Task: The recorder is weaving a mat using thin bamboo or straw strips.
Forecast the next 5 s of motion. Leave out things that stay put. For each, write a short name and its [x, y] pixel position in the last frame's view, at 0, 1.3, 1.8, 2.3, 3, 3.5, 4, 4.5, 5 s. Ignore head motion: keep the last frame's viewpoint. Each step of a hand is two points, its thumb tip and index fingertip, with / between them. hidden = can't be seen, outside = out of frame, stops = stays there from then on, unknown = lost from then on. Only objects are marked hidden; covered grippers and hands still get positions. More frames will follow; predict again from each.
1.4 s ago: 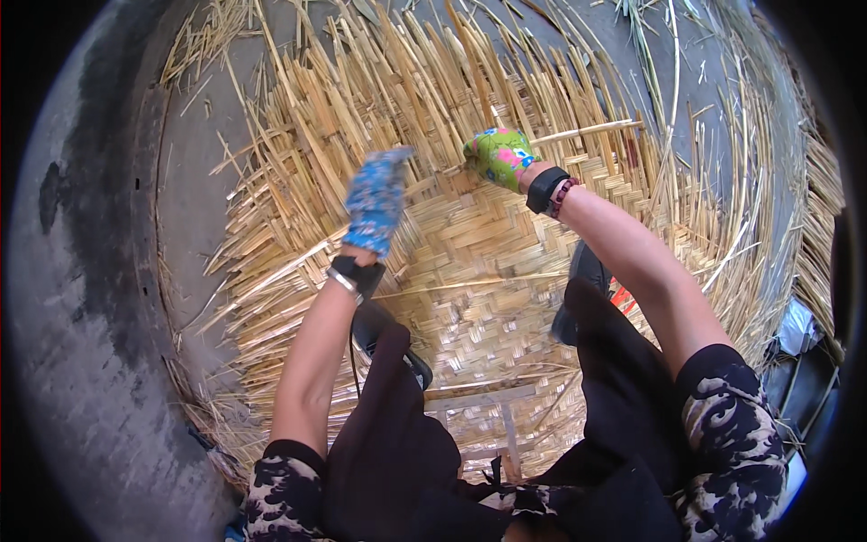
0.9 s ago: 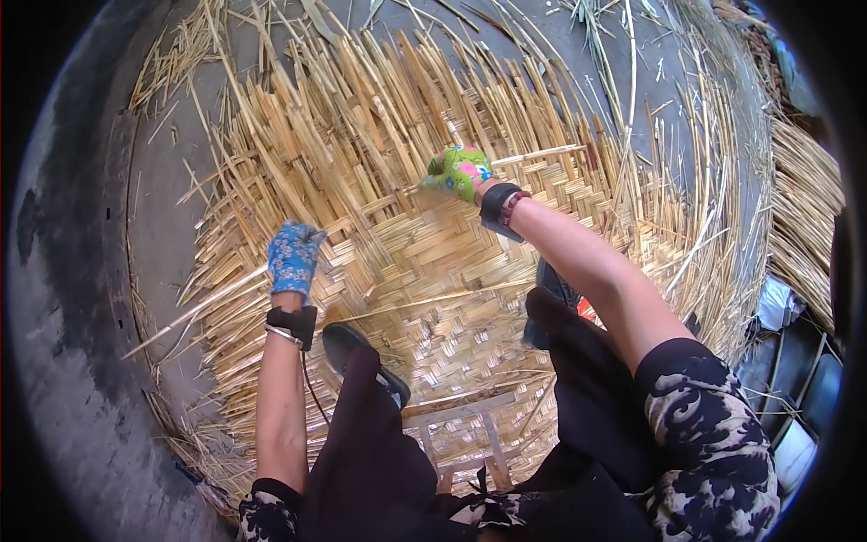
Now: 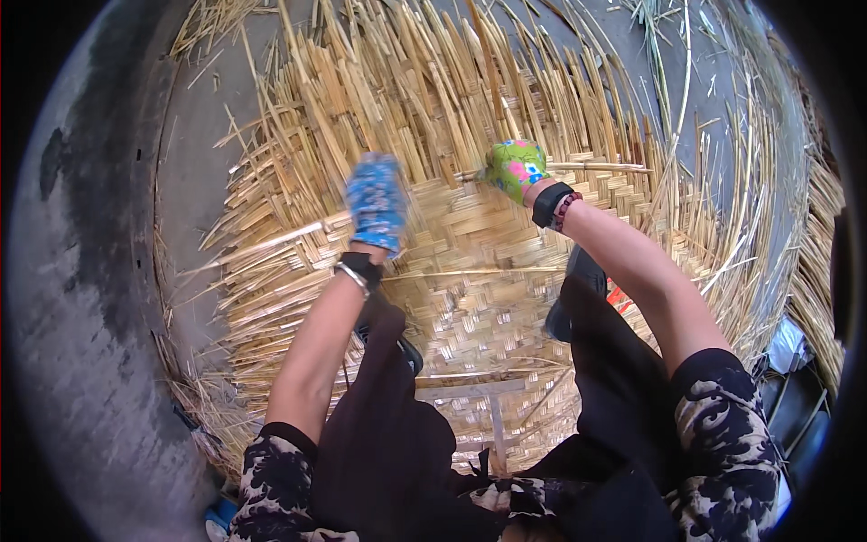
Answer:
thin pale reed strip: [427, 187] [411, 196] [411, 196] hidden hidden hidden hidden hidden hidden
left hand: [408, 183]/[402, 171] [474, 152]/[464, 164] [473, 152]/[468, 152] [471, 193]/[463, 147] [517, 146]/[516, 119] [532, 164]/[529, 151] [528, 149]/[513, 150] [524, 143]/[509, 150] [515, 141]/[501, 148]
right hand: [491, 172]/[496, 168] [491, 124]/[487, 111] [507, 127]/[491, 115] [531, 154]/[527, 145] [565, 158]/[569, 155] [584, 155]/[584, 155] [558, 141]/[562, 113] [557, 131]/[552, 115] [525, 139]/[526, 119]

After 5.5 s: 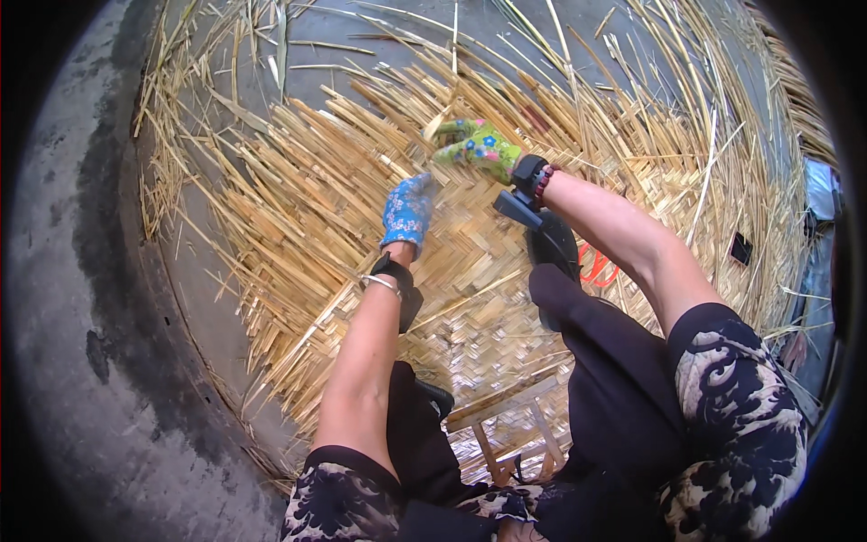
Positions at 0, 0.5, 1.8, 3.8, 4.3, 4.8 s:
left hand: [429, 191]/[428, 179] [428, 190]/[423, 185] [487, 147]/[471, 156] [376, 304]/[377, 295] [381, 295]/[382, 285] [482, 180]/[468, 147]
right hand: [444, 157]/[430, 148] [405, 170]/[404, 150] [495, 125]/[482, 93] [487, 157]/[474, 104] [490, 146]/[496, 105] [498, 149]/[481, 120]

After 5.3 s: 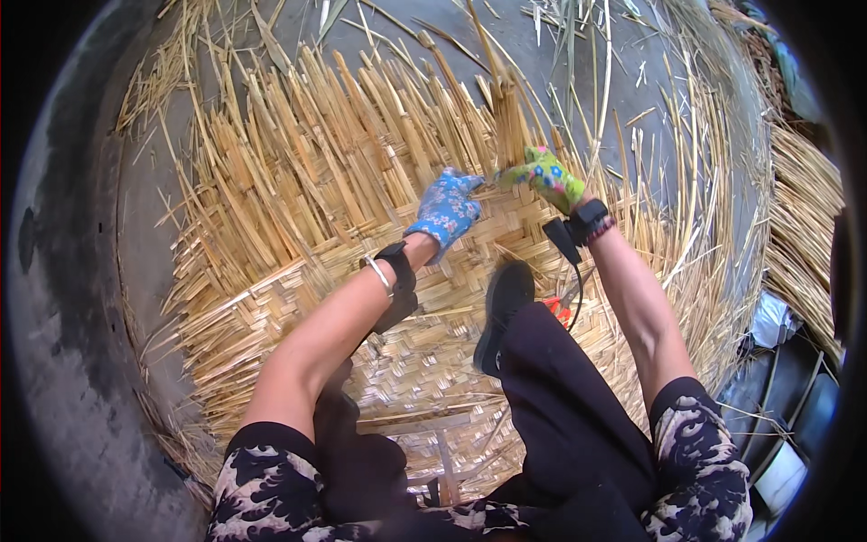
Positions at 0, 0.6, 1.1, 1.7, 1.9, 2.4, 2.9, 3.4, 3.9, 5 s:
left hand: [472, 202]/[475, 186] [457, 214]/[467, 186] [403, 273]/[403, 264] [308, 221]/[309, 210] [323, 215]/[324, 194] [251, 298]/[257, 294] [219, 293]/[224, 291] [259, 240]/[257, 225] [286, 230]/[266, 219] [223, 297]/[219, 295]
right hand: [517, 171]/[502, 163] [498, 173]/[514, 154] [466, 177]/[491, 131] [353, 202]/[356, 182] [357, 210]/[351, 196] [320, 235]/[312, 232] [294, 268]/[297, 262] [291, 245]/[293, 234] [297, 244]/[299, 228] [299, 252]/[290, 238]

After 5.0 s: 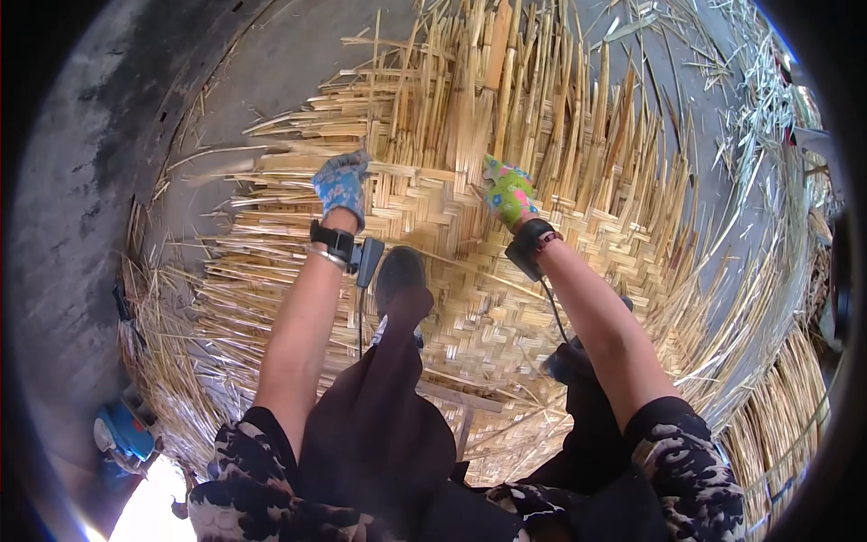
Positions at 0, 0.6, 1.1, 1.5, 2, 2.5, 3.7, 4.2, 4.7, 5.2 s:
thin straw strip: [318, 165] [290, 128] hidden hidden hidden hidden hidden hidden hidden hidden
long curved reed strip: hidden hidden hidden hidden hidden hidden hidden [594, 399] [620, 406] [640, 397]
left hand: [364, 160]/[361, 155] [353, 153]/[355, 143] [425, 141]/[401, 104] [412, 145]/[420, 143] [353, 155]/[348, 145] [376, 177]/[371, 177] [712, 377]/[743, 309] outside [593, 458]/[608, 450] [597, 475]/[616, 464]
right hand: [483, 177]/[480, 159] [439, 176]/[430, 157] [444, 167]/[446, 163] [446, 167]/[446, 153] [451, 185]/[442, 161] [456, 206]/[443, 172] [538, 428]/[536, 424] [550, 415]/[547, 410] [539, 420]/[535, 415] [585, 389]/[581, 381]

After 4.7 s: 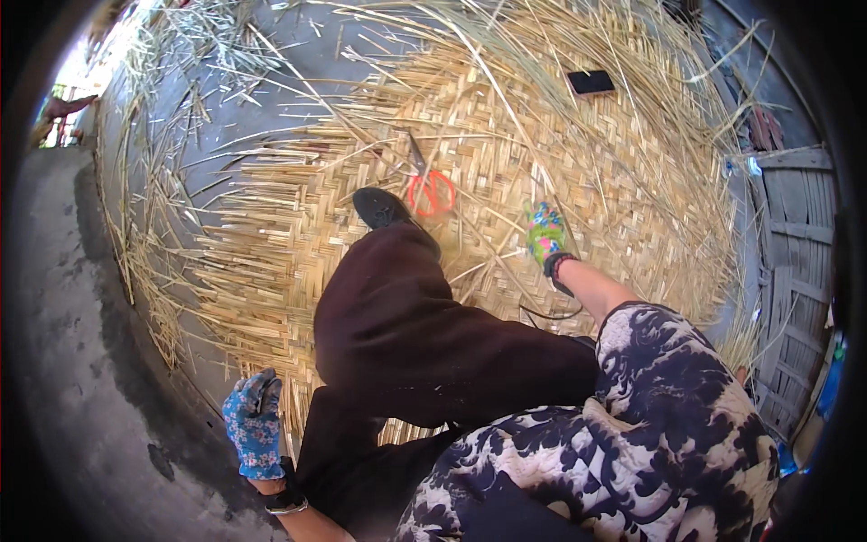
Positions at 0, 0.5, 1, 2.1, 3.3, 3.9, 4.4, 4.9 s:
long curved reed strip: [522, 142] [502, 121] [678, 113] [159, 469] [182, 343] [268, 293] [249, 321] [242, 258]
left hand: [274, 386]/[270, 376] [273, 391]/[266, 379] [250, 388]/[242, 381] outside [202, 457]/[200, 444] [205, 424]/[206, 413] [244, 378]/[247, 367] [244, 359]/[248, 347]
right hand: [522, 253]/[520, 254] [476, 207]/[472, 209] [755, 120]/[753, 118] [168, 406]/[156, 393] [179, 244]/[186, 240] [340, 148]/[347, 142] [315, 251]/[306, 250] [270, 324]/[283, 327]

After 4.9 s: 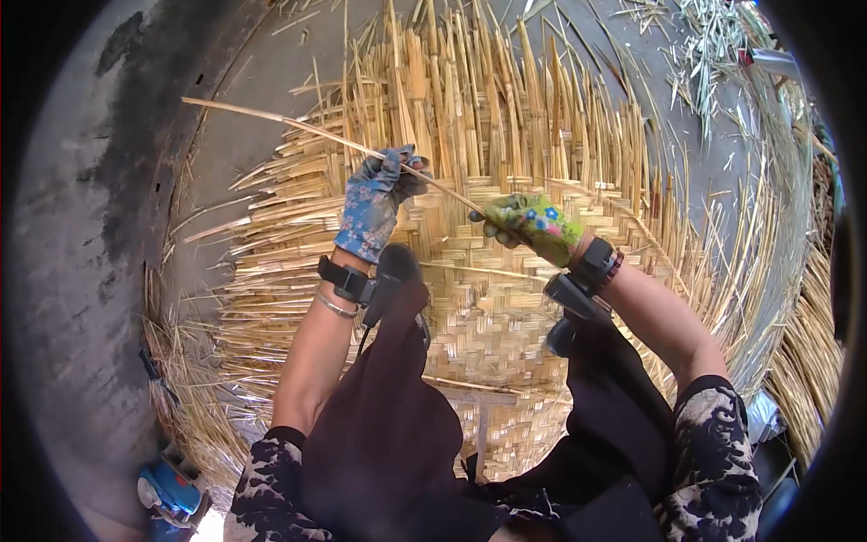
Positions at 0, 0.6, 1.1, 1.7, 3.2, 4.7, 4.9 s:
short reed strip piece: [345, 141] [407, 157] [333, 162] [504, 207] hidden [587, 230] [596, 246]
left hand: [396, 156]/[412, 153] [467, 200]/[466, 191] [461, 196]/[457, 199] [484, 218]/[488, 210] [498, 295]/[499, 288] [513, 180]/[510, 176] [506, 179]/[504, 177]
right hand: [490, 210]/[479, 222] [497, 213]/[488, 222] [498, 212]/[498, 213] [531, 214]/[522, 211] [638, 229]/[632, 214] [558, 214]/[556, 207] [563, 218]/[559, 204]

